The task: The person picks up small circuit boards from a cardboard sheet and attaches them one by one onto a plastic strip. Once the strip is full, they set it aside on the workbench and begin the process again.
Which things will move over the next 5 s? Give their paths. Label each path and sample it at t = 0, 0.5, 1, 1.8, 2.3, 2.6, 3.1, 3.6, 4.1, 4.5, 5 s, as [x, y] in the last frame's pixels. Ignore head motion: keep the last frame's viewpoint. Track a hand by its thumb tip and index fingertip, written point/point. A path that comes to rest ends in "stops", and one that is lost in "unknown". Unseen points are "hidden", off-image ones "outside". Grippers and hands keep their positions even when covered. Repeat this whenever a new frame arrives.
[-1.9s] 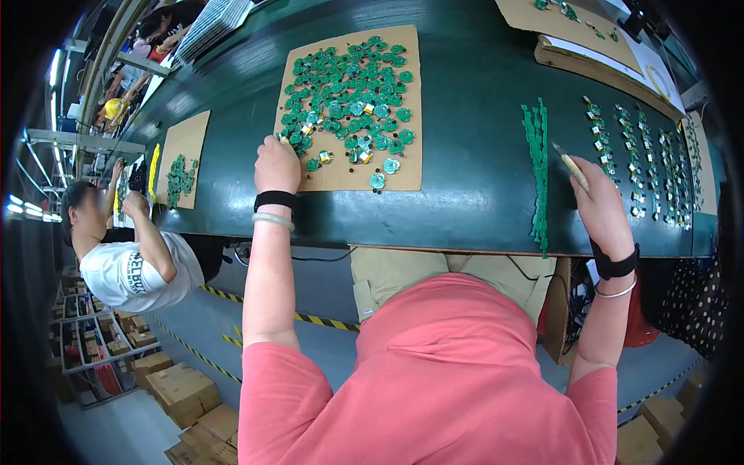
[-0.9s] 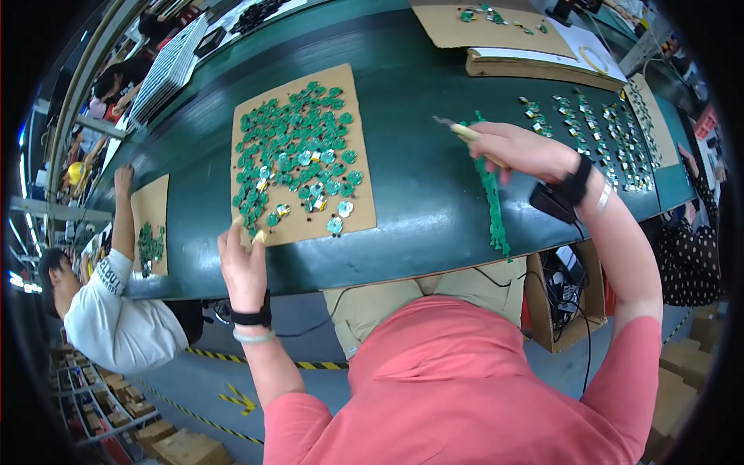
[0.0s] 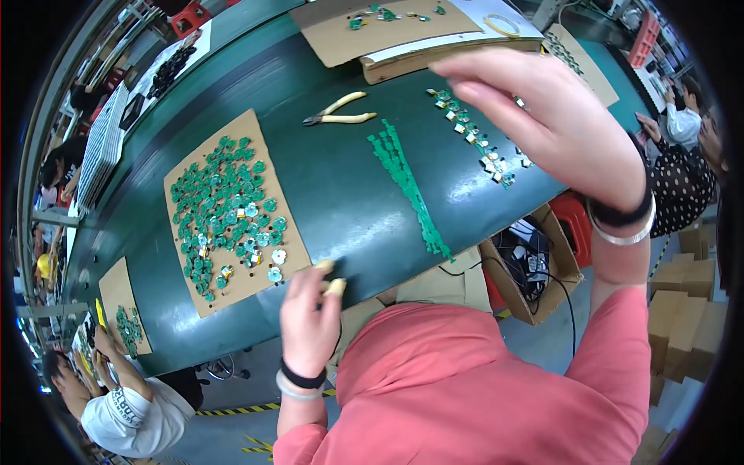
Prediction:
bunch of bare green strips: [408, 186] [415, 192] [438, 236] [582, 122] [580, 86] [568, 74] [574, 70] [545, 90] [483, 138] [577, 113] [579, 116]
strip of green circuit boards with batteries: hidden [577, 96] [577, 96] [577, 96] [577, 96] [577, 96] [580, 89] [549, 143] [416, 210] [370, 244] [381, 248]
left hand: [338, 288]/[329, 265] [405, 203]/[414, 179] [427, 243]/[435, 224] [413, 248]/[416, 229] [409, 245]/[415, 226] [410, 244]/[415, 227] [411, 244]/[415, 226] [434, 178]/[434, 164] [389, 173]/[393, 167] [334, 204]/[340, 191] [352, 208]/[356, 195]
right hand: [468, 99]/[445, 73] [462, 242]/[463, 237] [463, 256]/[464, 274] [594, 158]/[594, 162] [585, 111]/[593, 115] [577, 102]/[582, 100] [584, 97]/[586, 95] [549, 147]/[544, 147] [499, 192]/[492, 189] [589, 140]/[591, 144] [589, 137]/[592, 139]

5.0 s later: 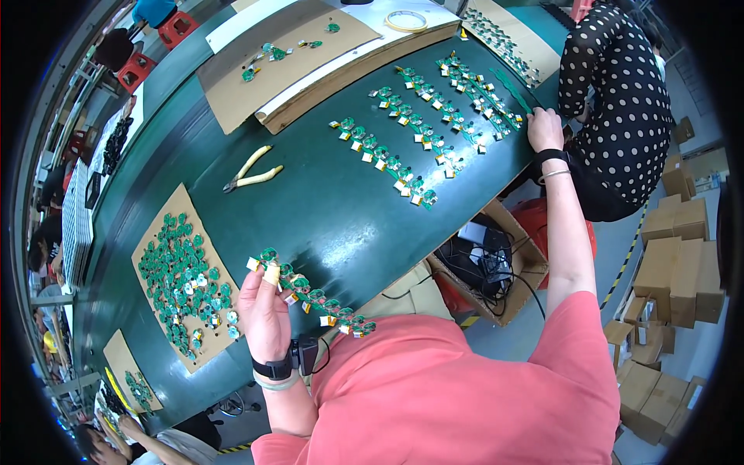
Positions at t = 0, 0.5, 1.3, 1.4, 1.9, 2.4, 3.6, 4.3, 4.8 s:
strip of green circuit boards with batteries: [309, 298] [315, 293] [304, 308] [303, 312] [296, 306] [303, 301] [309, 312] [308, 289] [298, 288]
left hand: [268, 273]/[269, 260] [272, 268]/[274, 259] [280, 284]/[286, 269] [278, 286]/[283, 270] [282, 281]/[282, 268] [276, 278]/[273, 260] [267, 283]/[268, 262] [278, 278]/[284, 254] [274, 276]/[276, 256]
right hand: [531, 114]/[536, 115] [487, 126]/[489, 117] [290, 258]/[285, 253] [284, 258]/[277, 260] [262, 272]/[257, 265] [290, 268]/[283, 258] [288, 280]/[288, 268] [283, 247]/[280, 246] [292, 263]/[281, 253]

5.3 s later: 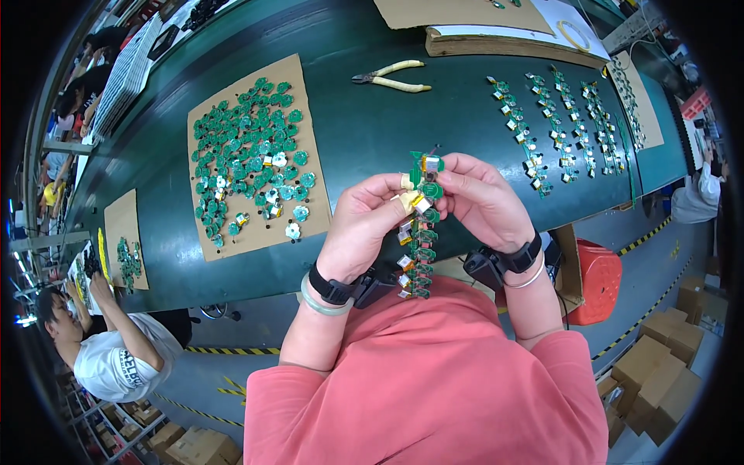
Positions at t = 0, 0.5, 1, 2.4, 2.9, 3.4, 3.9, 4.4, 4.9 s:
strip of green circuit boards with batteries: [421, 224] [421, 211] [427, 215] [425, 219] [424, 210] [420, 203] [427, 208] [424, 207] [435, 213]
right hand: [446, 172]/[434, 170] [439, 190]/[434, 182] [442, 190]/[440, 177] [438, 186]/[436, 180] [448, 189]/[447, 181] [440, 192]/[438, 180] [440, 196]/[440, 184] [442, 199]/[443, 189] [448, 186]/[444, 186]

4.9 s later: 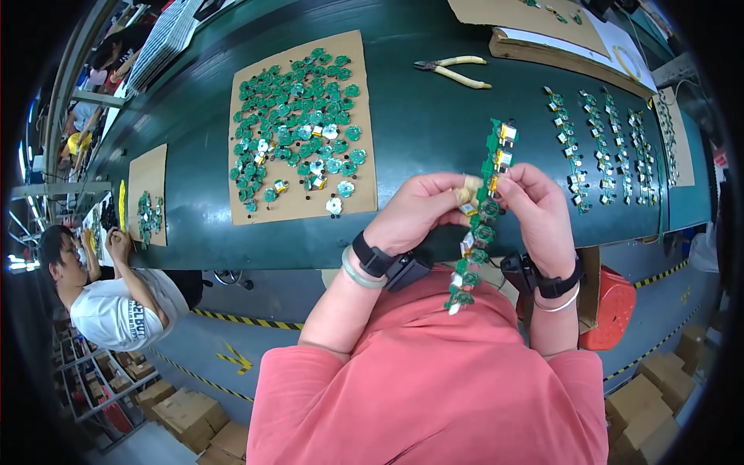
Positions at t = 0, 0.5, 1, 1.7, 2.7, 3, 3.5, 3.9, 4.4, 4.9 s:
strip of green circuit boards with batteries: [484, 209] [474, 195] [470, 188] [478, 182] [478, 180] [475, 181] [487, 168] [480, 161] stops
left hand: [465, 187]/[481, 175] [460, 202]/[477, 186] [466, 193]/[473, 176] [470, 195]/[457, 147] [470, 186]/[480, 166] [472, 180]/[480, 168] [477, 154]/[487, 143] [472, 172]/[484, 161] [468, 162]/[476, 153] [471, 174]/[479, 167]
right hand: [501, 185]/[496, 184] [490, 172]/[484, 161] [492, 188]/[491, 178] [480, 200]/[483, 187] [491, 181]/[494, 176] [492, 184]/[494, 177] [503, 158]/[498, 155] [497, 156]/[492, 151] [498, 169]/[496, 156] [509, 166]/[501, 158]

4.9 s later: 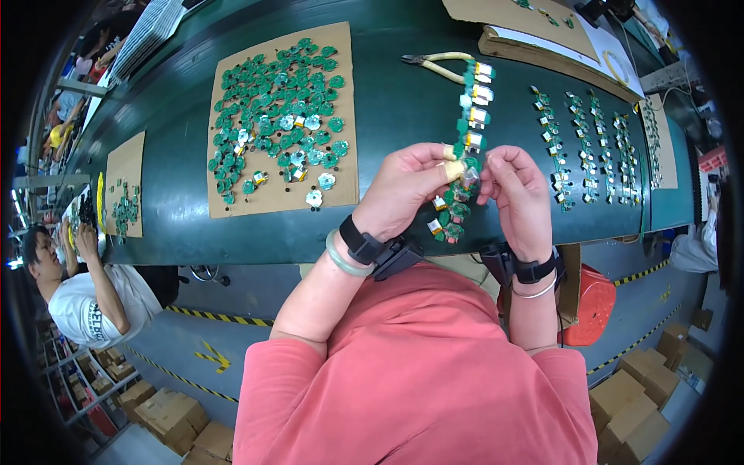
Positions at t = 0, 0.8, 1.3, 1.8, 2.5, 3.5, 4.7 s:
strip of green circuit boards with batteries: [467, 153] [464, 157] [461, 157] [466, 161] [463, 170] [464, 189] [457, 173]
left hand: [458, 169]/[466, 161] [451, 174]/[459, 159] [450, 180]/[456, 160] [451, 189]/[460, 167] [451, 187]/[460, 170] [449, 195]/[458, 185] [446, 181]/[451, 171]
right hand: [496, 162]/[488, 154] [484, 183]/[474, 176] [479, 186]/[478, 175] [476, 181]/[475, 174] [477, 185]/[478, 181] [473, 214]/[480, 202] [466, 214]/[470, 197]

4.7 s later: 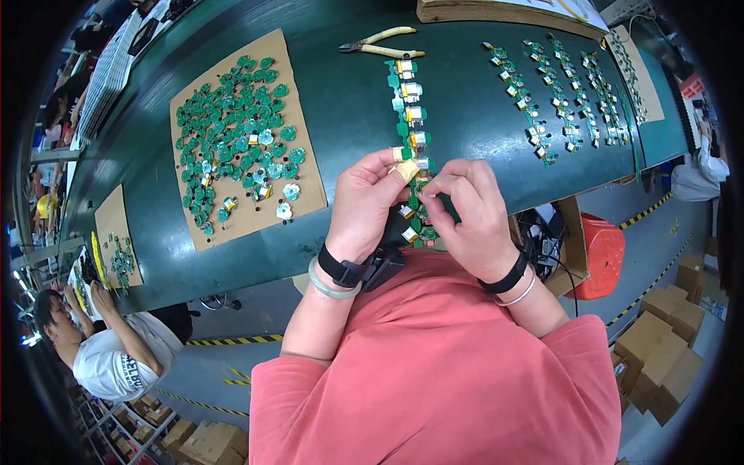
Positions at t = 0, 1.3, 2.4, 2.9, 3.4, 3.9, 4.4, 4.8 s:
strip of green circuit boards with batteries: [416, 153] [430, 136] [428, 145] [423, 143] [413, 128] [416, 130] [408, 139] [407, 136]
left hand: [407, 164]/[412, 152] [420, 185]/[425, 151] [412, 181]/[421, 164] [411, 183]/[419, 165] [407, 178]/[410, 155] [405, 186]/[408, 159] [402, 184]/[406, 161] [397, 183]/[402, 160]
right hand: [436, 193]/[432, 176] [442, 162]/[433, 150] [451, 164]/[440, 166] [436, 166]/[432, 160] [434, 180]/[437, 162] [437, 181]/[438, 167] [428, 178]/[428, 169] [422, 184]/[423, 173]

